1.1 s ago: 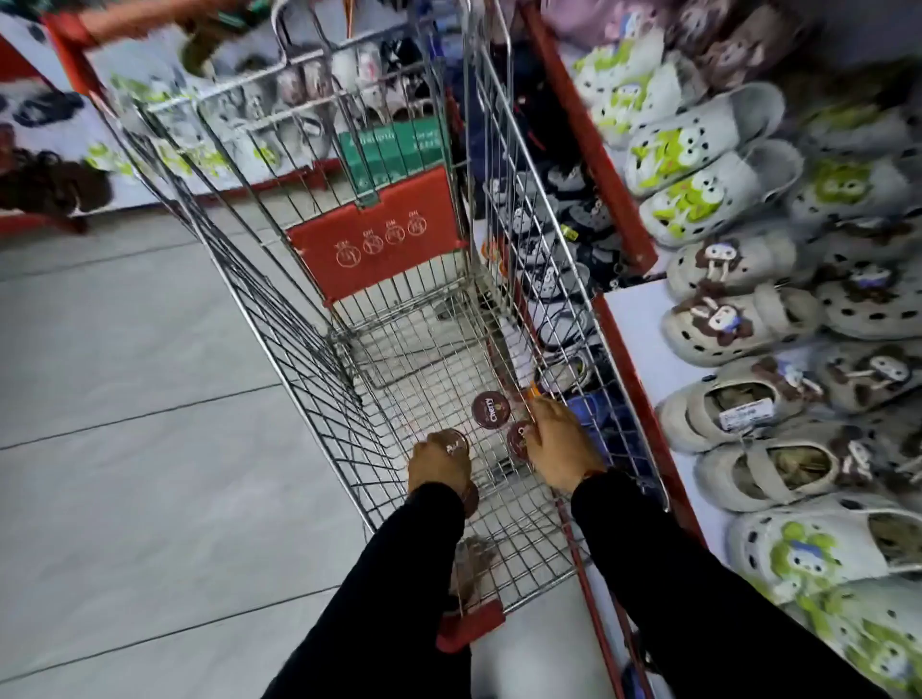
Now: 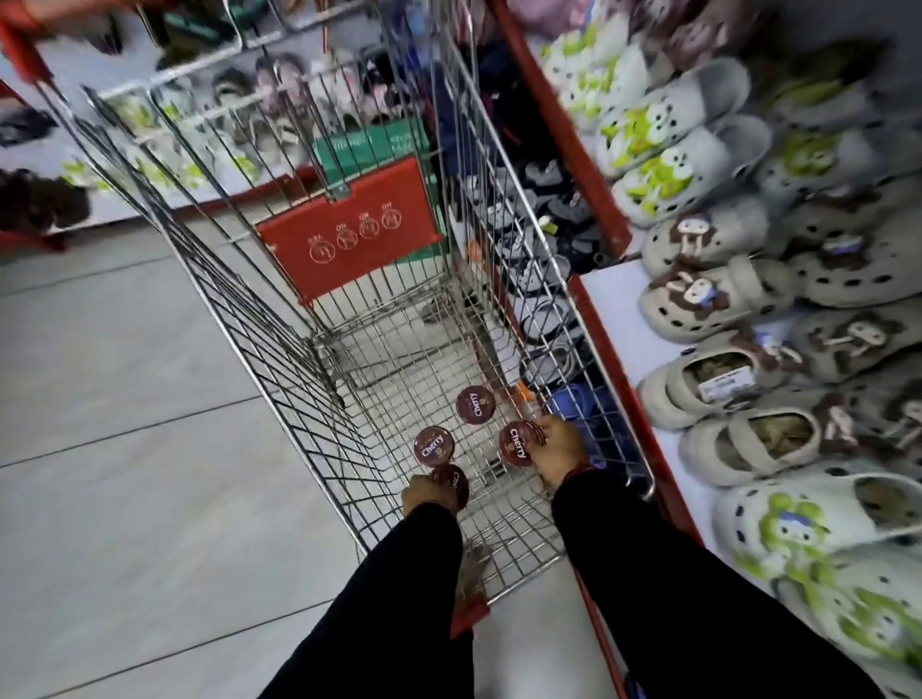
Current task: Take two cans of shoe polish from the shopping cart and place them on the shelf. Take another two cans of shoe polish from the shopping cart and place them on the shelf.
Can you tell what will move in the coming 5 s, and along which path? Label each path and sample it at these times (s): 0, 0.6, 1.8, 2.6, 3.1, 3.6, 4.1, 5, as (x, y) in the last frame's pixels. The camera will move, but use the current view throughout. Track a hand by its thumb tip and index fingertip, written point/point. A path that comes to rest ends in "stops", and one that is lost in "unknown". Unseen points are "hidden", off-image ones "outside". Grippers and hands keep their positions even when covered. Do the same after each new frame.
round maroon Cherry shoe polish tin: (449, 486) (553, 445) hidden hidden hidden hidden hidden hidden
round maroon Cherry shoe polish tin: (521, 442) (711, 427) hidden hidden hidden hidden hidden hidden
left hand: (450, 471)/(435, 490) (530, 424)/(537, 442) unknown
right hand: (530, 443)/(533, 424) (766, 464)/(760, 403) unknown

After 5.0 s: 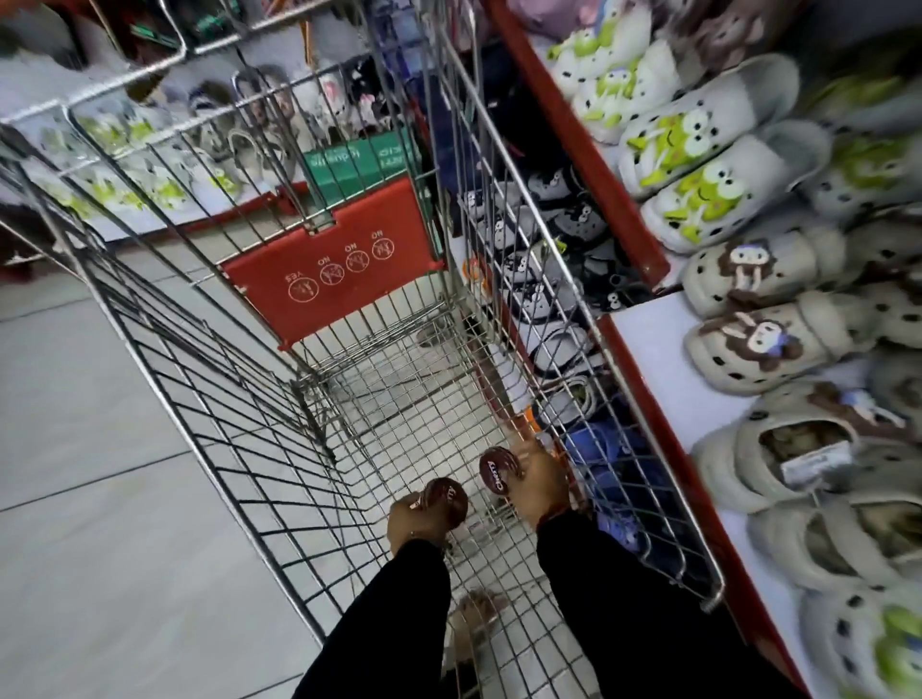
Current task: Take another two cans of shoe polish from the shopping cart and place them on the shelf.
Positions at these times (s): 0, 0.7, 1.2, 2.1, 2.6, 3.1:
round maroon Cherry shoe polish tin: (444, 502) (717, 572) hidden hidden hidden hidden
round maroon Cherry shoe polish tin: (501, 470) outside hidden hidden hidden hidden
left hand: (450, 490)/(430, 500) (691, 598)/(646, 526) unknown
right hand: (510, 477)/(517, 458) outside unknown

